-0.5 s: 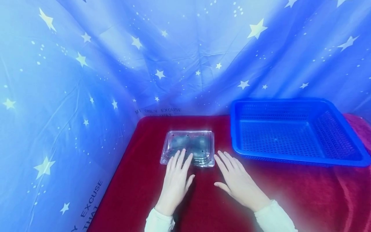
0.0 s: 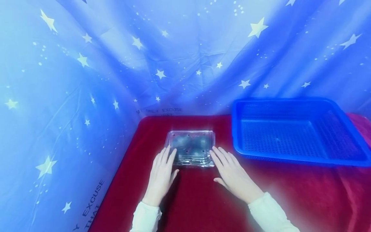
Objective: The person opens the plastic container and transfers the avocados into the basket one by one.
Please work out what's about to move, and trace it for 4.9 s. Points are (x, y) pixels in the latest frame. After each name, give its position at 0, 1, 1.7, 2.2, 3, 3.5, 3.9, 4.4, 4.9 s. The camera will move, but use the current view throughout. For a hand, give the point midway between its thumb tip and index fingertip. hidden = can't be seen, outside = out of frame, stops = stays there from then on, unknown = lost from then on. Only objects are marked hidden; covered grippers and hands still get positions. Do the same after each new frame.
left hand: (181, 160) (178, 158) (178, 159) (173, 159) (177, 158) (177, 157) (177, 156) (175, 155) (175, 153)
right hand: (217, 167) (213, 161) (213, 159) (213, 159) (216, 158) (216, 158) (217, 157) (211, 159) (210, 157)

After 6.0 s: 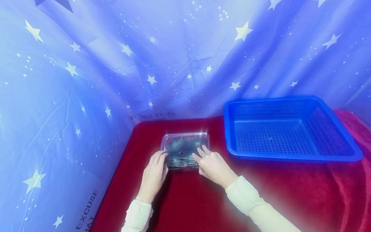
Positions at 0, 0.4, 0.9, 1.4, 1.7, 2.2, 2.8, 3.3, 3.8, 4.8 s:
left hand: (170, 160) (171, 160) (171, 160) (169, 156) (166, 152) (162, 144) (161, 140) (160, 136) (161, 133) (165, 131)
right hand: (200, 160) (201, 158) (201, 156) (199, 152) (200, 148) (206, 142) (210, 137) (208, 135) (206, 132) (206, 130)

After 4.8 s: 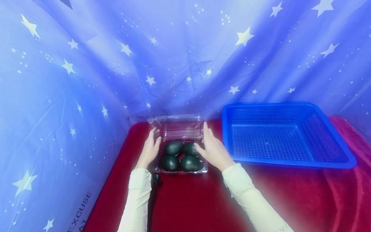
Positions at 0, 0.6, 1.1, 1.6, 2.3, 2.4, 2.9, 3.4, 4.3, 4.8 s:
dark green avocado: (191, 164) (191, 164) (191, 164) (191, 164) (191, 164) (191, 164) (189, 162) (188, 161) (194, 150) (200, 146)
left hand: (163, 132) (165, 132) (164, 134) (160, 143) (161, 148) (162, 148) stops
right hand: (204, 133) (206, 134) (203, 138) (196, 145) (190, 161) (190, 163) (189, 163) (189, 162) (196, 149) (202, 144)

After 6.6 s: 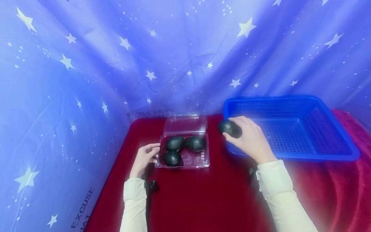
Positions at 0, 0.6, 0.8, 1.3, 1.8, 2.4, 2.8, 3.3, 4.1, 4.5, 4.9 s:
dark green avocado: (230, 129) (238, 130) (241, 133) (242, 137) (242, 139) (242, 142) stops
right hand: (232, 127) (242, 128) (244, 130) (244, 134) (243, 137) (245, 138) (243, 130) (224, 134) (201, 141) (198, 143) (196, 144)

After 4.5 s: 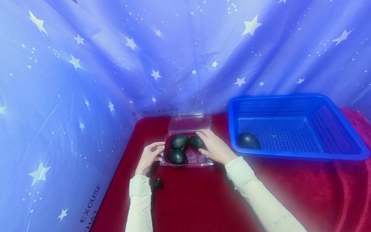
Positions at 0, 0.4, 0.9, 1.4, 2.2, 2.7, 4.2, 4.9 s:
dark green avocado: (198, 142) (198, 142) (198, 143) (198, 143) (197, 140) (201, 138) (233, 129) (244, 131)
right hand: (202, 141) (200, 142) (200, 145) (201, 144) (201, 141) (205, 138) (238, 129) (247, 131)

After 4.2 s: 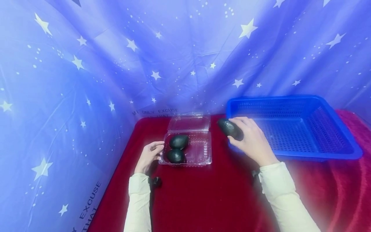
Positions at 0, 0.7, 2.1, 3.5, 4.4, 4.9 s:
dark green avocado: (230, 129) (241, 131) (244, 135) (242, 139) stops
right hand: (235, 129) (243, 130) (247, 136) (240, 131) (213, 135) (199, 139)

